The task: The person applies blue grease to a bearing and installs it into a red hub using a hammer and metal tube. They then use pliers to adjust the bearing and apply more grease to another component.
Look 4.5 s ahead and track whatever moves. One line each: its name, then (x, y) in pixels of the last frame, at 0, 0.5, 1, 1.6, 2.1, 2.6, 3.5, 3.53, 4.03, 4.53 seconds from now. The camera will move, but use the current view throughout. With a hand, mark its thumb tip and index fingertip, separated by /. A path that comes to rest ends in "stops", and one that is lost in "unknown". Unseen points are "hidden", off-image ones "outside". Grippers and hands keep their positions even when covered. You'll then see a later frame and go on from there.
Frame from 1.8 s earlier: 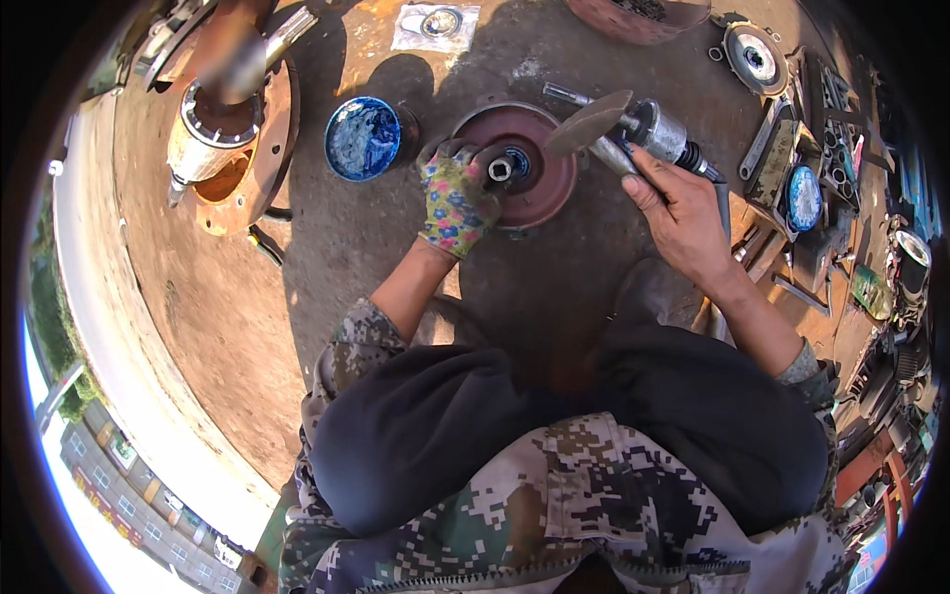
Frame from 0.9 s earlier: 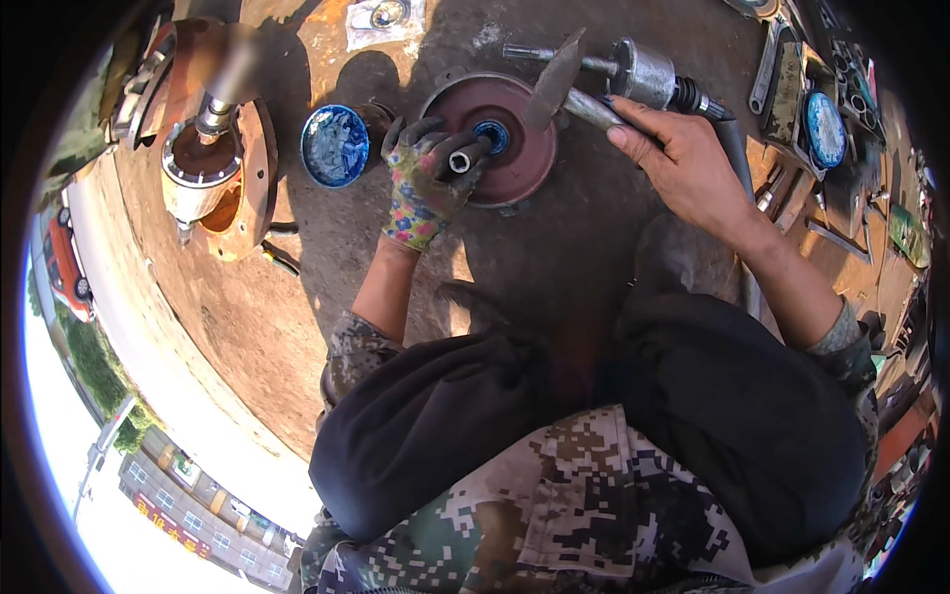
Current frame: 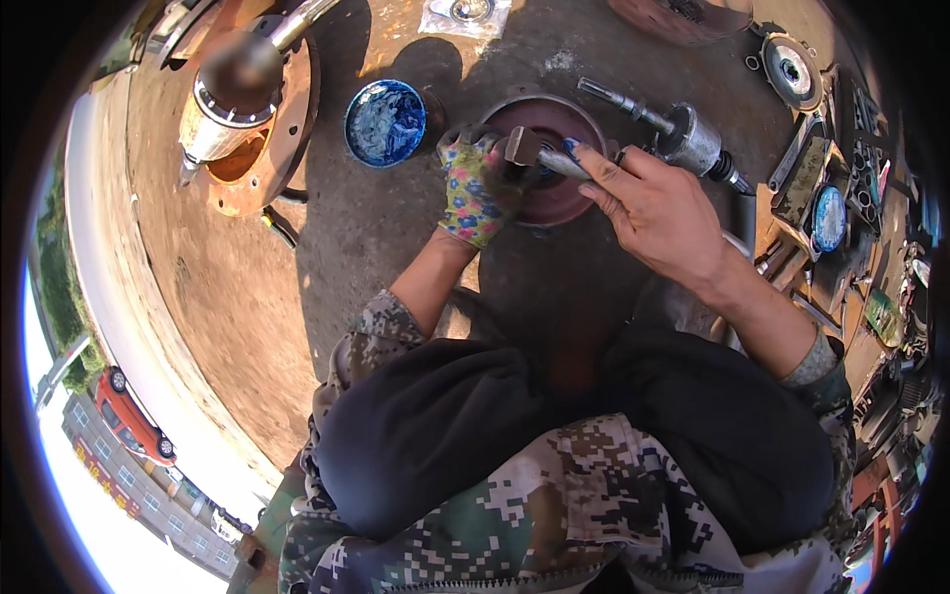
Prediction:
hammer with steel pipe handle: (561, 163) (538, 107) (647, 126) (600, 180) (641, 164) (635, 163) (560, 160) (559, 156) (625, 98) (626, 141)
metal socket tube: (515, 168) (515, 159) (535, 169) (549, 164) (509, 166) (520, 159) (532, 162) (531, 162) (530, 162) (550, 161)
left hand: (536, 174)/(525, 141) (532, 167)/(523, 144) (540, 177)/(546, 156) (553, 179)/(548, 152) (518, 176)/(519, 154) (528, 172)/(526, 149) (546, 170)/(533, 151) (546, 170)/(532, 149) (538, 171)/(535, 148) (548, 176)/(551, 148)
right hand: (592, 193)/(576, 146) (577, 145)/(570, 97) (664, 155)/(664, 120) (626, 213)/(613, 160) (653, 192)/(653, 151) (646, 191)/(646, 147) (591, 193)/(570, 149) (591, 191)/(570, 147) (635, 131)/(635, 85) (642, 172)/(638, 126)

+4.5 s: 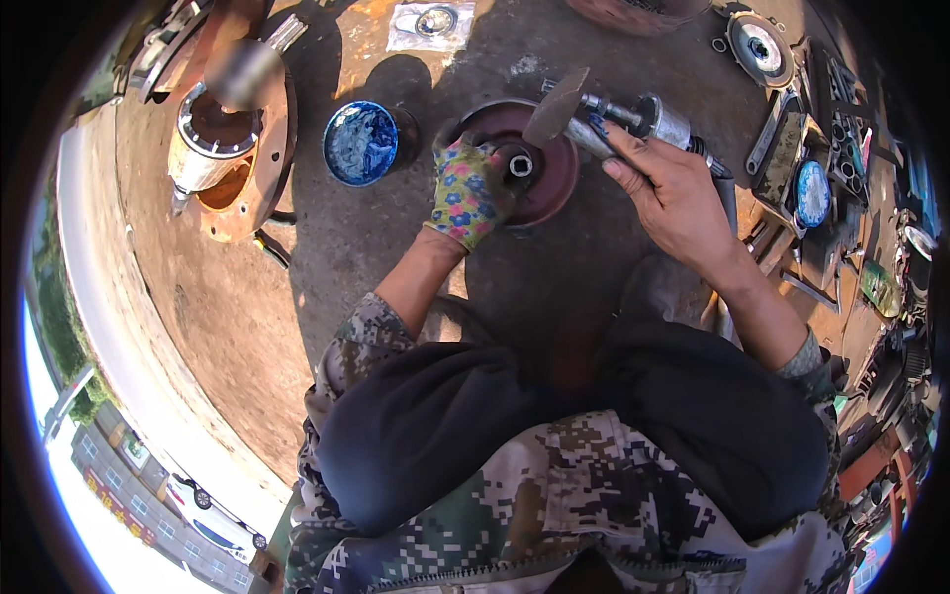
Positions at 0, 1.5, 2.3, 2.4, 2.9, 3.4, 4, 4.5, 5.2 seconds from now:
hammer with steel pipe handle: (588, 138) (597, 156) (581, 168) (563, 175) (540, 190) (621, 134) (560, 161) (613, 157) (542, 190)
metal socket tube: (521, 165) (491, 168) (507, 172) (505, 172) (508, 170) (513, 163) (518, 156) (500, 169) (503, 168)
left hand: (521, 180)/(521, 152) (499, 178)/(496, 155) (504, 183)/(509, 154) (507, 183)/(510, 153) (504, 186)/(504, 159) (506, 176)/(513, 149) (521, 171)/(518, 144) (496, 179)/(501, 156) (505, 185)/(506, 154)
right hand: (607, 166)/(598, 121) (613, 181)/(607, 142) (596, 197)/(583, 151) (588, 208)/(568, 163) (575, 223)/(541, 180) (633, 166)/(633, 122) (592, 189)/(571, 144) (628, 187)/(625, 146) (572, 219)/(546, 181)

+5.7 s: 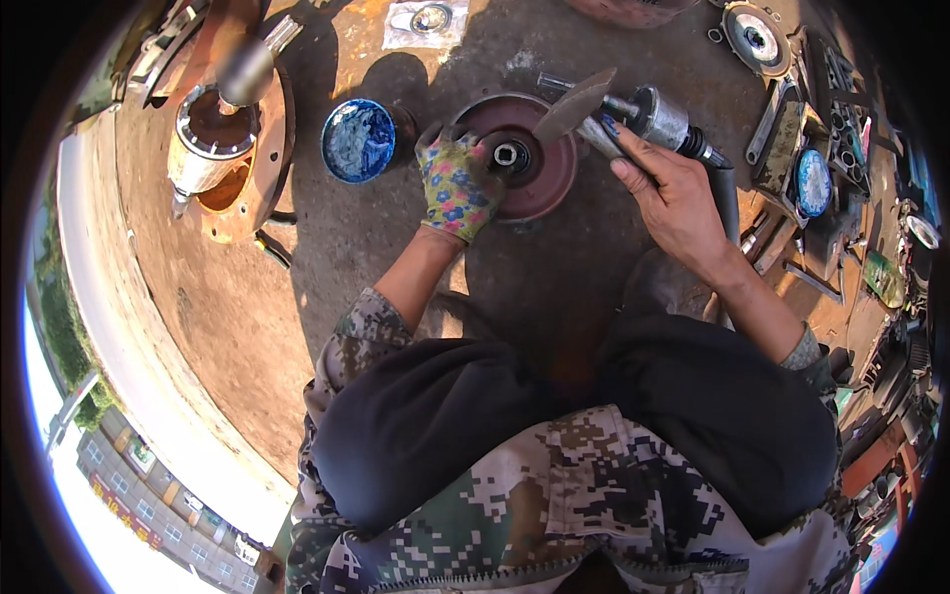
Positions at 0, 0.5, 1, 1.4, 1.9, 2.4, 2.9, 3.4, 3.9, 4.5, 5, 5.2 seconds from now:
hammer with steel pipe handle: (600, 138) (564, 142) (623, 232) (611, 227) (627, 205) stops
metal socket tube: (506, 154) (508, 156) (458, 229) (472, 245) (579, 211) (791, 137) hidden hidden hidden hidden hidden hidden
left hand: (500, 167)/(505, 140) (512, 160)/(505, 147) (488, 233)/(486, 213) (499, 260)/(504, 234) (575, 249)/(574, 212) (555, 297)/(552, 281) (568, 283)/(580, 251) (553, 287)/(561, 249) (571, 311)/(565, 273) (478, 52)/(471, 38) outside outside
right hand: (611, 169)/(607, 126) (584, 170)/(572, 128) (631, 257)/(628, 212) (627, 249)/(630, 206) (570, 234)/(568, 178) (799, 136)/(815, 120) (859, 167)/(853, 161) (768, 88)/(764, 65) (619, 147)/(600, 116) (667, 162)/(656, 137) (700, 166)/(696, 144) (714, 166)/(710, 149)

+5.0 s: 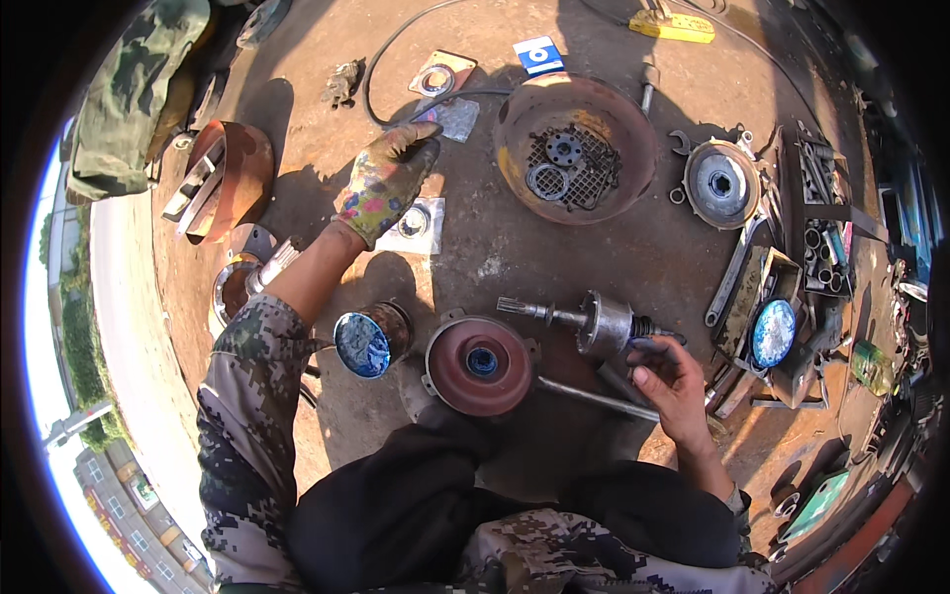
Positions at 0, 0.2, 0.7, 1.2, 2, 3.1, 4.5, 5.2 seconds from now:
long snap ring pliers: hidden hidden hidden hidden hidden hidden (822, 212) (776, 300)
left hand: (433, 150)/(438, 134) (523, 142)/(539, 120) (550, 162)/(575, 148) (549, 118)/(559, 100) (532, 162)/(519, 119) (525, 174)/(515, 167) (524, 175)/(528, 163) (532, 167)/(535, 164)
right hand: (634, 372)/(638, 344) (650, 368)/(655, 342) (650, 388)/(656, 365) (635, 388)/(641, 367) (625, 379)/(634, 355) (807, 154)/(812, 147) (883, 255)/(879, 234) (827, 335)/(827, 315)

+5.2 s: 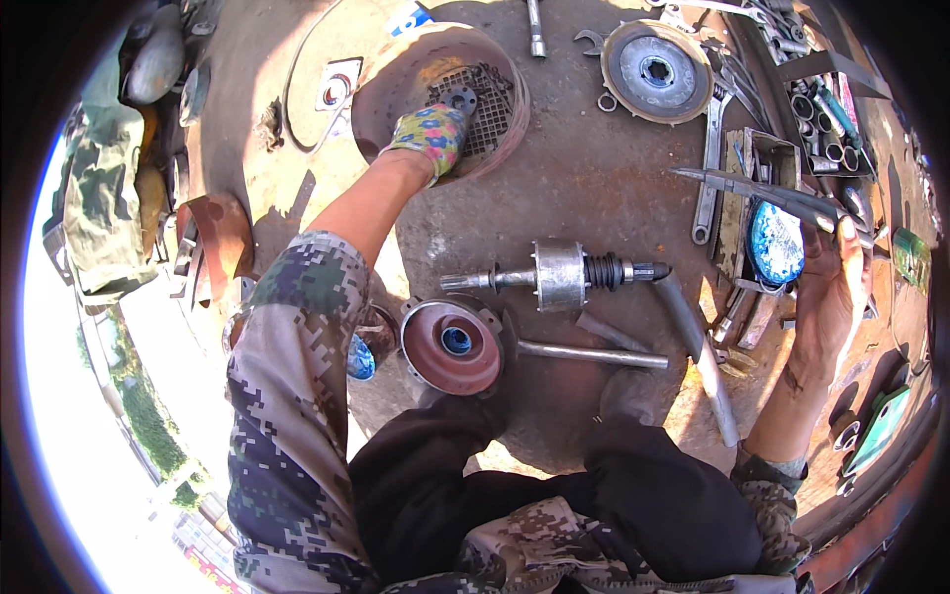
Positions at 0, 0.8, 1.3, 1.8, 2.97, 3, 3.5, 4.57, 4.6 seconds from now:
long snap ring pliers: (772, 195) (765, 194) (615, 227) (488, 344) (500, 387) (498, 382) (456, 387) (471, 392) (469, 392)
thin metal snap ring: hidden (453, 129) (433, 177) (422, 274) (438, 327) (436, 326) (431, 342) (448, 343) (448, 343)
left hand: (449, 133)/(456, 128) (453, 119)/(444, 111) (399, 183)/(433, 170) (410, 281)/(425, 261) (422, 332)/(439, 324) (422, 333)/(439, 326) (415, 347)/(430, 342) (446, 356)/(452, 347) (446, 356)/(452, 348)
right hand: (850, 231)/(844, 202) (847, 225)/(834, 209) (732, 214)/(716, 169) (570, 369)/(538, 311) (501, 442)/(535, 419) (502, 441)/(535, 418) (456, 423)/(494, 426) (466, 424)/(511, 428) (464, 423)/(509, 427)

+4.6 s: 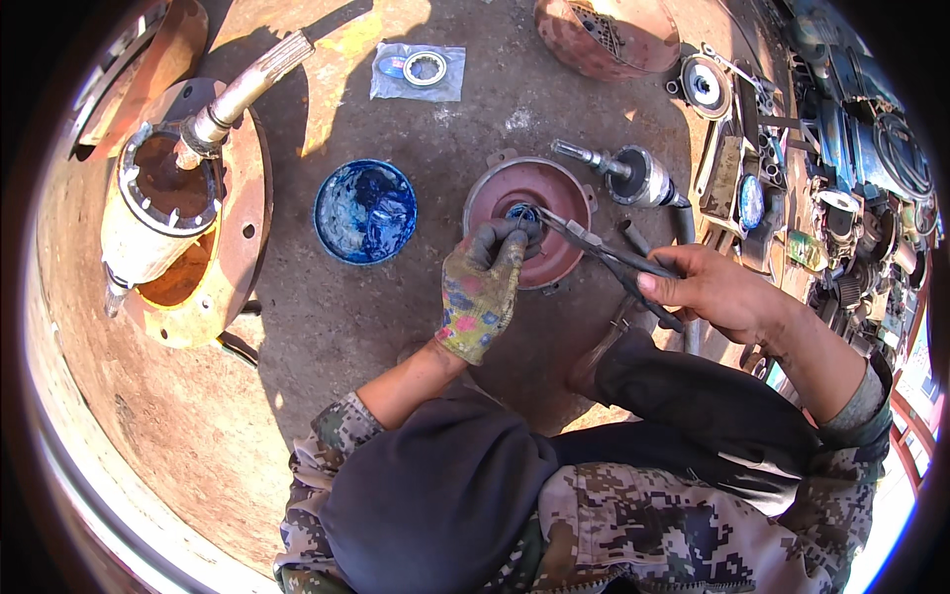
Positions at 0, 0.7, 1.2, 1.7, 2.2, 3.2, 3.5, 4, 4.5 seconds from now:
long snap ring pliers: (609, 257) (588, 228) (574, 221) (552, 231) (558, 210) (574, 217) (566, 212) (569, 207) (563, 203)
left hand: (517, 238)/(523, 230) (513, 275)/(521, 244) (523, 279)/(518, 240) (523, 272)/(522, 237) (522, 275)/(520, 244) (535, 283)/(522, 253) (533, 284)/(520, 260) (518, 274)/(525, 254) (518, 272)/(522, 256)
right hand: (632, 281)/(643, 298) (588, 257)/(618, 238) (574, 247)/(610, 255) (536, 266)/(580, 246) (555, 239)/(590, 227) (599, 244)/(599, 232) (592, 246)/(597, 234) (603, 235)/(598, 223) (594, 230)/(586, 225)

